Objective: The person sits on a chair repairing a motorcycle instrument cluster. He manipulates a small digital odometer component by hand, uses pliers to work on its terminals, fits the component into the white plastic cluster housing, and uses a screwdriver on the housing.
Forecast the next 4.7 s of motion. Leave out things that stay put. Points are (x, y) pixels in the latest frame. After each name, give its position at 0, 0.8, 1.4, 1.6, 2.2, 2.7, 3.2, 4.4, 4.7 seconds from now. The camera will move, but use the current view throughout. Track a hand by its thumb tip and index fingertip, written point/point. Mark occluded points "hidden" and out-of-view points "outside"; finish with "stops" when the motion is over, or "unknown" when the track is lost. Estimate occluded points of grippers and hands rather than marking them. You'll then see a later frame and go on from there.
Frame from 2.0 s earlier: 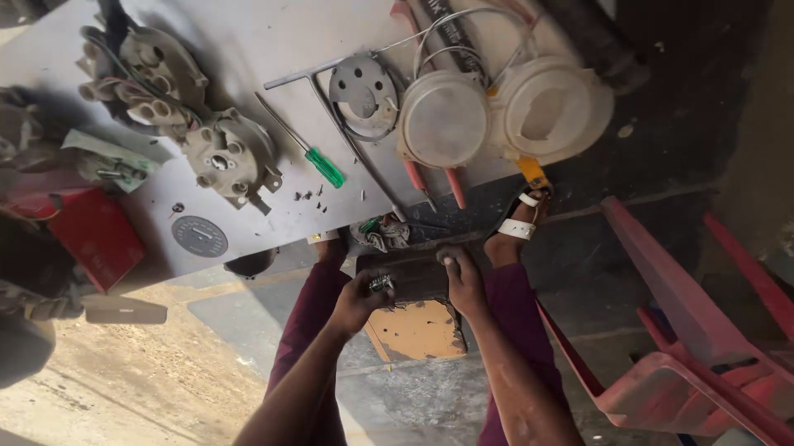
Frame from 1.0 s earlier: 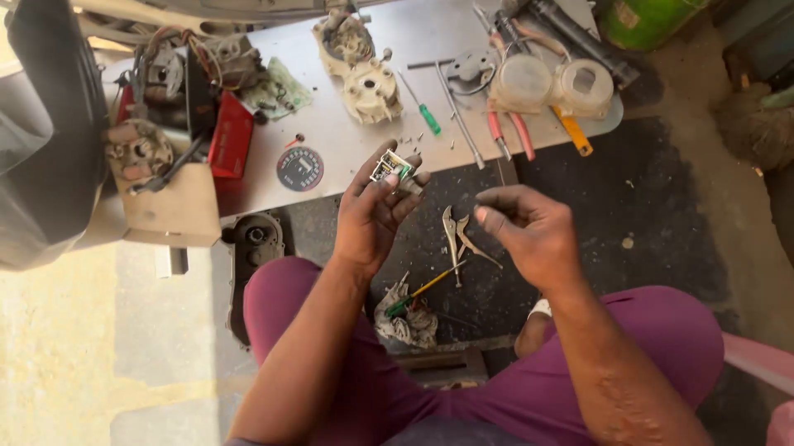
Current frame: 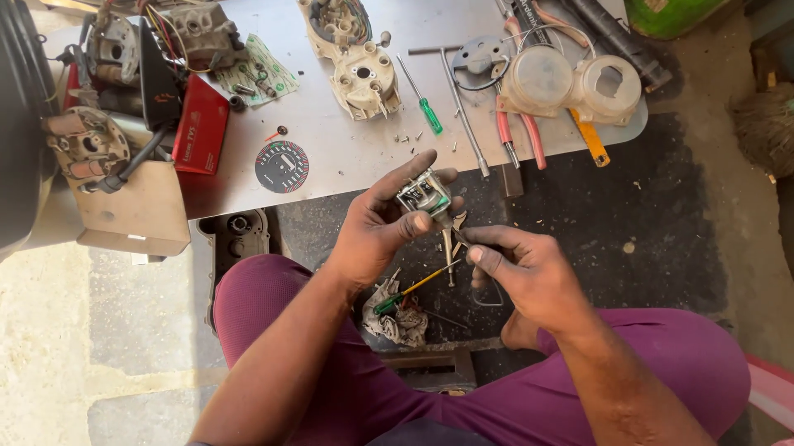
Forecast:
small odometer mechanism with number wheels: (424, 196) (435, 220) (435, 226) (437, 228) (434, 231) (433, 232) (431, 232) (437, 233) (437, 230)
thin looped wire cable: (486, 282) (447, 284) (453, 288) (451, 297) (454, 295) (453, 300) (453, 281) (459, 310) (452, 317)
left hand: (418, 214)/(423, 152) (431, 246)/(444, 179) (430, 251)/(447, 187) (431, 253)/(450, 192) (429, 257)/(448, 195) (428, 257)/(447, 195) (428, 258)/(446, 196) (429, 234)/(447, 198) (426, 229)/(444, 197)
right hand: (476, 256)/(466, 237) (462, 277)/(450, 272) (454, 283)/(447, 271) (455, 283)/(444, 280) (455, 286)/(440, 285) (451, 286)/(439, 281) (445, 291)/(453, 274) (450, 294)/(447, 282) (448, 289)/(444, 280)

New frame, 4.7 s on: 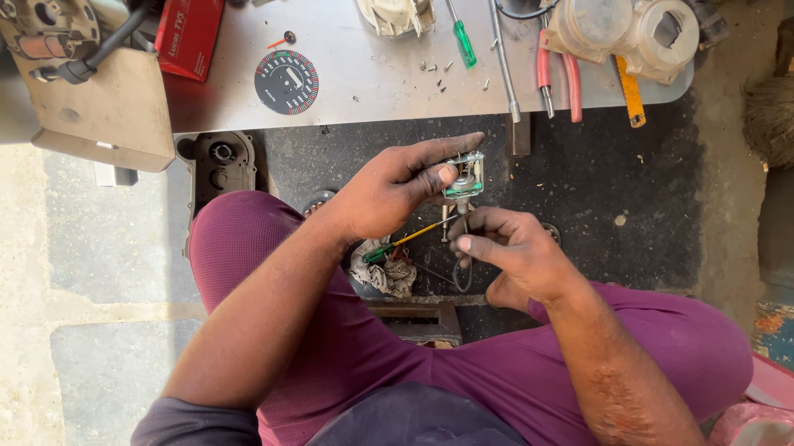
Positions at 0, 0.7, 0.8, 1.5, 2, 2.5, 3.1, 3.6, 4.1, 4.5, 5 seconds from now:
small odometer mechanism with number wheels: (464, 176) (461, 173) (462, 174) (464, 191) (456, 202) (458, 205) (448, 237) (446, 249) stops
thin looped wire cable: (463, 273) (463, 270) (466, 262) (449, 264) (456, 264) (451, 259) (456, 274) hidden hidden hidden hidden
left hand: (454, 174)/(475, 138) (450, 166)/(473, 133) (452, 169)/(473, 137) (455, 186)/(485, 154) (441, 196)/(478, 174) (441, 201)/(480, 181) (421, 225)/(453, 229) (420, 244)/(441, 252) (423, 246)/(445, 255) (416, 239)/(448, 245) (419, 245)/(449, 249)
right hand: (462, 243)/(457, 233) (465, 237)/(456, 226) (470, 243)/(450, 234) (464, 255)/(447, 252) (450, 274)/(451, 256) (454, 268)/(442, 259) (466, 287)/(440, 285) (461, 289)/(461, 275) (458, 300)/(452, 273) (461, 280)/(454, 263) (464, 277)/(447, 269)

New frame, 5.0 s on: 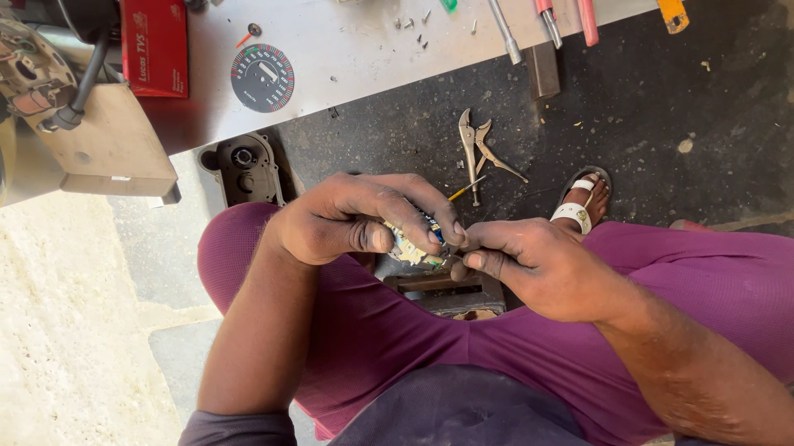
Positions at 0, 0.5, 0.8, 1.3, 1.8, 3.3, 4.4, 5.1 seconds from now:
small odometer mechanism with number wheels: (417, 244) (419, 249) (422, 249) (427, 252) (428, 246) (443, 205) stops
thin looped wire cable: hidden hidden hidden hidden hidden (470, 268) (467, 253) (463, 253)
left hand: (386, 247)/(420, 247) (387, 248)/(422, 252) (388, 247)/(426, 253) (397, 257)/(424, 260) (398, 245)/(433, 247) (430, 219)/(458, 164) (424, 226)/(453, 169) (427, 235)/(433, 187)
right hand: (470, 260)/(455, 251) (464, 270)/(463, 243) (459, 276)/(468, 249) (455, 284)/(464, 258) (463, 272)/(449, 263) (465, 271)/(451, 253) (465, 268)/(461, 249) (465, 261)/(446, 252)

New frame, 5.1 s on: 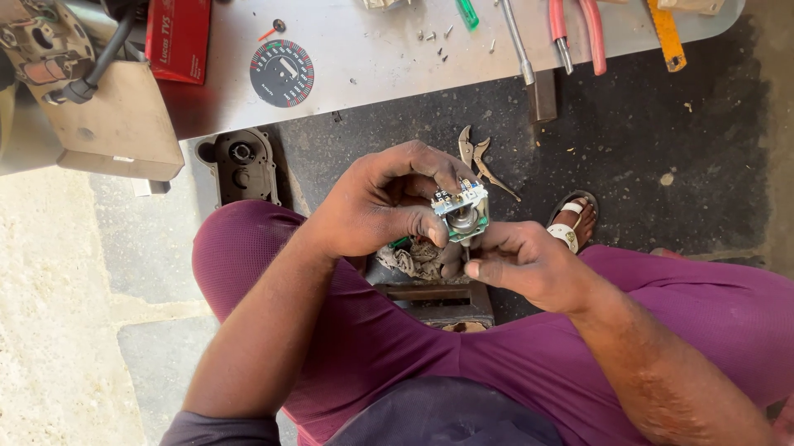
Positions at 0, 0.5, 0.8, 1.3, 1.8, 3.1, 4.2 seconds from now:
small odometer mechanism with number wheels: (462, 212) (465, 213) (463, 211) (463, 212) (459, 209) (444, 176) (493, 7)
thin looped wire cable: (468, 259) (464, 279) (461, 276) (455, 273) (449, 269) hidden hidden
white plastic instrument cluster housing: (386, 4) (386, 4) (386, 4) (386, 4) (386, 4) (386, 4) outside
left hand: (443, 236)/(452, 189) (443, 236)/(454, 190) (444, 233)/(453, 187) (443, 234)/(452, 185) (439, 238)/(451, 171) (415, 212)/(408, 135) outside
right hand: (470, 267)/(449, 258) (462, 274)/(456, 252) (472, 270)/(453, 259) (463, 270)/(455, 243) (454, 262)/(445, 248) (433, 210)/(450, 142) (499, 43)/outside

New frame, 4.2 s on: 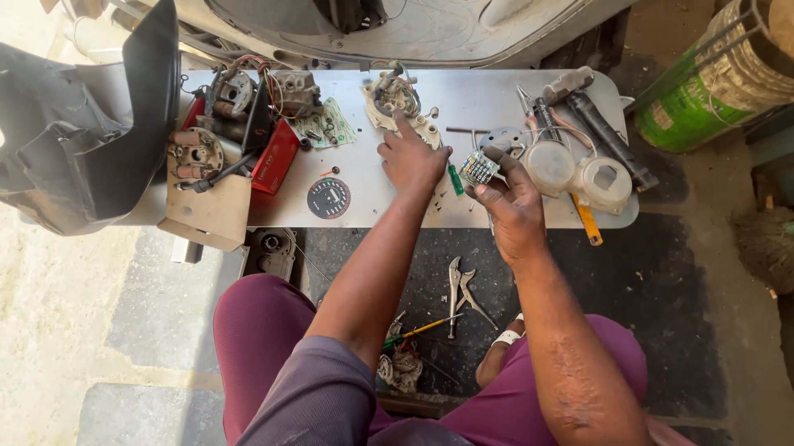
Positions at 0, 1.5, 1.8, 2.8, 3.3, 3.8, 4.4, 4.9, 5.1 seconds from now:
small odometer mechanism with number wheels: (479, 171) (507, 254) (514, 255) (514, 248) (500, 239) (495, 237) (485, 230) (481, 218) (472, 221)
white plastic instrument cluster housing: (399, 109) (442, 189) (442, 189) (385, 118) (390, 126) (395, 122) (391, 130) stops
left hand: (451, 149)/(390, 111) (387, 241)/(419, 185) (390, 241)/(417, 185) (400, 169)/(384, 114) (404, 174)/(398, 127) (415, 169)/(411, 143) (475, 220)/(490, 215) (460, 208)/(477, 203) (463, 212)/(482, 197)
right hand: (481, 189)/(486, 153) (515, 278)/(517, 228) (522, 264)/(516, 234) (531, 261)/(526, 235) (500, 260)/(509, 218) (494, 258)/(507, 220) (497, 261)/(517, 220) (482, 253)/(491, 244) (481, 250)/(494, 245)

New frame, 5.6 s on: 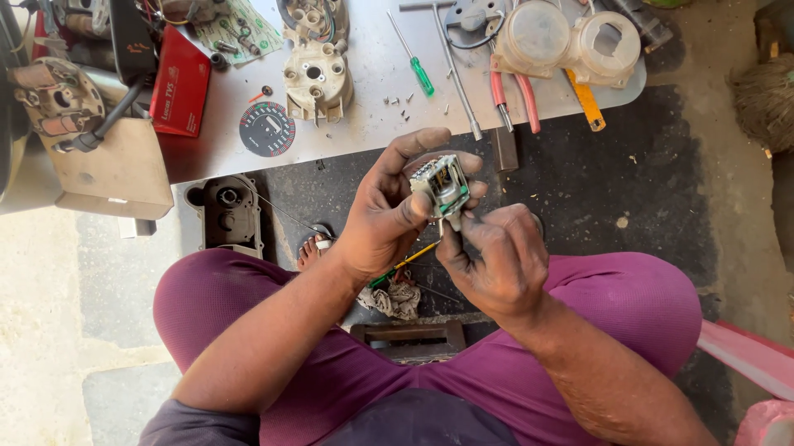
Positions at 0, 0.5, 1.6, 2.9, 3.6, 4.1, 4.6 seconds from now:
small odometer mechanism with number wheels: (440, 186) (443, 194) (265, 136) (306, 149) (286, 182) (255, 190) (273, 189)
red-handled combination pliers: (510, 89) (510, 89) (500, 75) (455, 191) (404, 229) (407, 239) (404, 240)
left hand: (417, 197)/(444, 133) (410, 206)/(450, 150) (211, 104)/(261, 93) (274, 100)/(326, 117) (256, 162)/(321, 151) (227, 164)/(280, 171) (239, 170)/(297, 178)
right hand: (445, 219)/(467, 226) (430, 243)/(460, 229) (490, 86)/(523, 58) (487, 232)/(464, 190) (466, 258)/(440, 220) (465, 270)/(447, 226) (451, 270)/(448, 234)

